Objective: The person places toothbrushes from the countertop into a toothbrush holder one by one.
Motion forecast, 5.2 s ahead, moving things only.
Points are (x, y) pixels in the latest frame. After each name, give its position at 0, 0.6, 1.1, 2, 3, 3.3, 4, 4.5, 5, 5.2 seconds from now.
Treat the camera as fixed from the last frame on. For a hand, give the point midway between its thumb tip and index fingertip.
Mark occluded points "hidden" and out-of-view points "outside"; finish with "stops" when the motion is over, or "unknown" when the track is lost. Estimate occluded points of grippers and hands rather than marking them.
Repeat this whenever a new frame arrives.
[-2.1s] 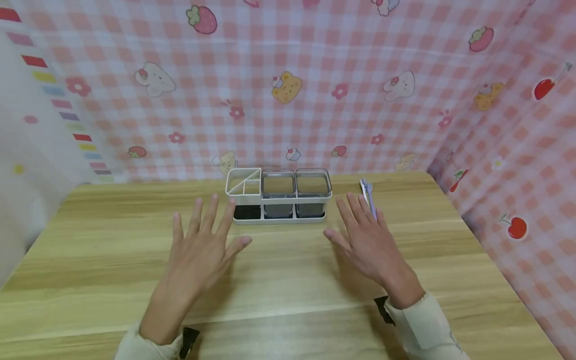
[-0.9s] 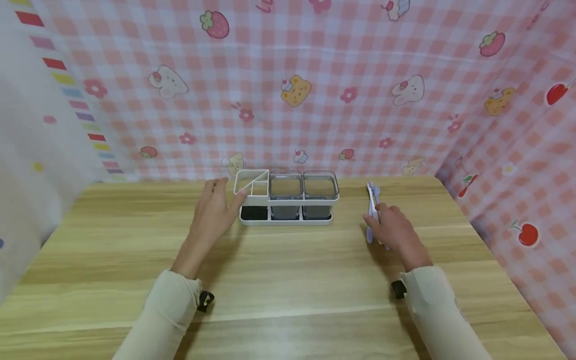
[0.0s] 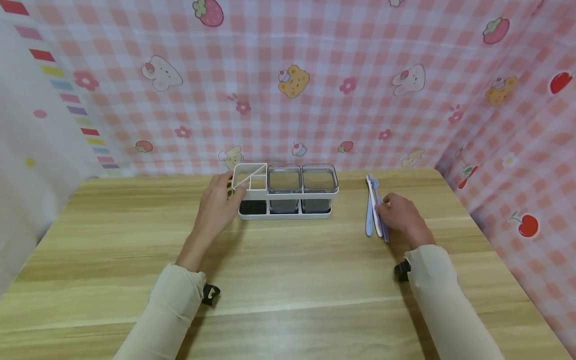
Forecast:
purple toothbrush: (381, 211) (381, 211) (385, 212) (385, 199) (371, 178) (366, 169) (340, 151) (317, 142) (299, 143) (294, 144)
right hand: (375, 202) (375, 200) (375, 204) (377, 190) (368, 167) (365, 161) (342, 146) (320, 137) (303, 137) (297, 139)

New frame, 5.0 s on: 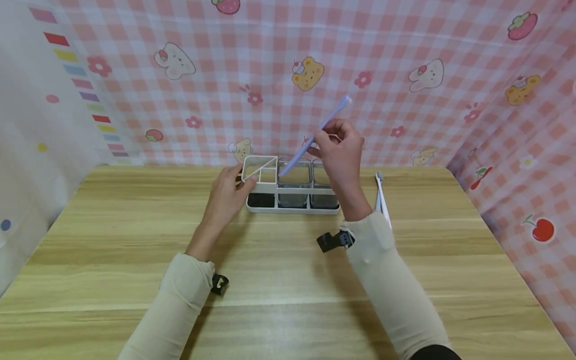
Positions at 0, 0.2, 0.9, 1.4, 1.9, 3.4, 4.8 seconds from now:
purple toothbrush: (314, 138) (309, 138) (292, 145) (285, 151) (280, 159) (274, 167) (275, 167)
right hand: (316, 132) (310, 133) (292, 141) (285, 148) (280, 155) (275, 162) (287, 153)

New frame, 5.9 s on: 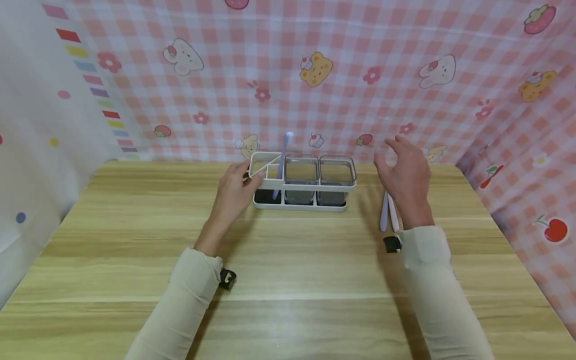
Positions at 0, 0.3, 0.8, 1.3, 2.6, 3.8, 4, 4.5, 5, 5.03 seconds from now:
white toothbrush: (392, 204) (392, 204) (392, 204) (391, 202) (392, 200) (383, 183) (381, 177) (377, 162) (373, 153) (372, 152)
right hand: (377, 148) (386, 151) (383, 162) (381, 178) (382, 186) (377, 167) (376, 160) (377, 145) (376, 137) (375, 137)

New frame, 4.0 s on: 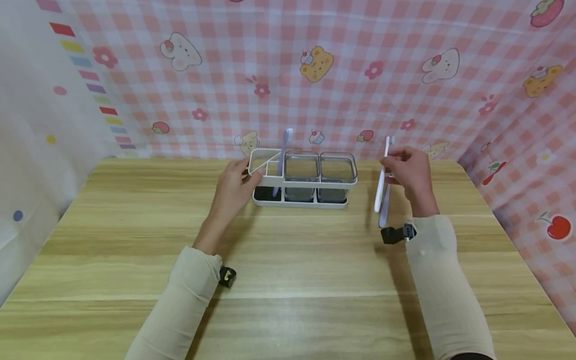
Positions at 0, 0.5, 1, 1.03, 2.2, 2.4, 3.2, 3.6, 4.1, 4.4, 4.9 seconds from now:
white toothbrush: (383, 174) (378, 160) (374, 150) (374, 149) (353, 134) (349, 130) (328, 125) (317, 127) (305, 131) (298, 134) (291, 140)
right hand: (378, 157) (378, 142) (377, 134) (377, 133) (359, 120) (357, 119) (337, 115) (325, 116) (311, 121) (304, 124) (295, 132)

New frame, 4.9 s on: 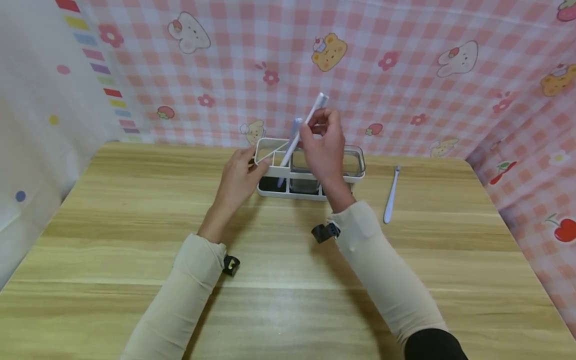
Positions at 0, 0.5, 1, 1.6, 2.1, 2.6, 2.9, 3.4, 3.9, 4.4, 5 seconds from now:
white toothbrush: (301, 131) (294, 142) (290, 151) (287, 157) stops
right hand: (305, 123) (298, 133) (291, 142) (288, 147) (288, 148) (293, 151) (299, 151) (317, 148) (337, 146) (359, 148) (376, 152)

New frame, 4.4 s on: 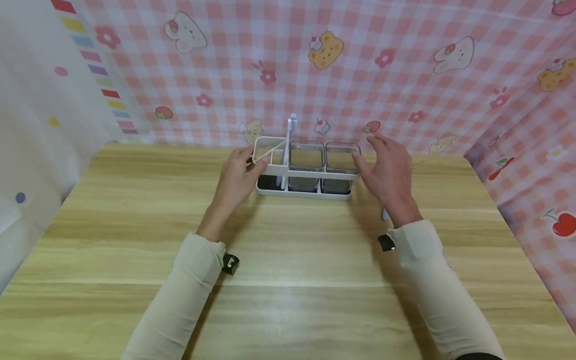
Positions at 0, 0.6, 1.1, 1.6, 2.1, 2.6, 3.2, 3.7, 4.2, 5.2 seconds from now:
light blue toothbrush: (389, 198) (389, 198) (389, 198) (389, 198) (391, 192) (392, 192) (395, 190) (394, 181) (392, 170) (385, 148)
right hand: (357, 146) (373, 150) (382, 157) (385, 167) (384, 179) (386, 182) (390, 177) (391, 167) (387, 156) (383, 135)

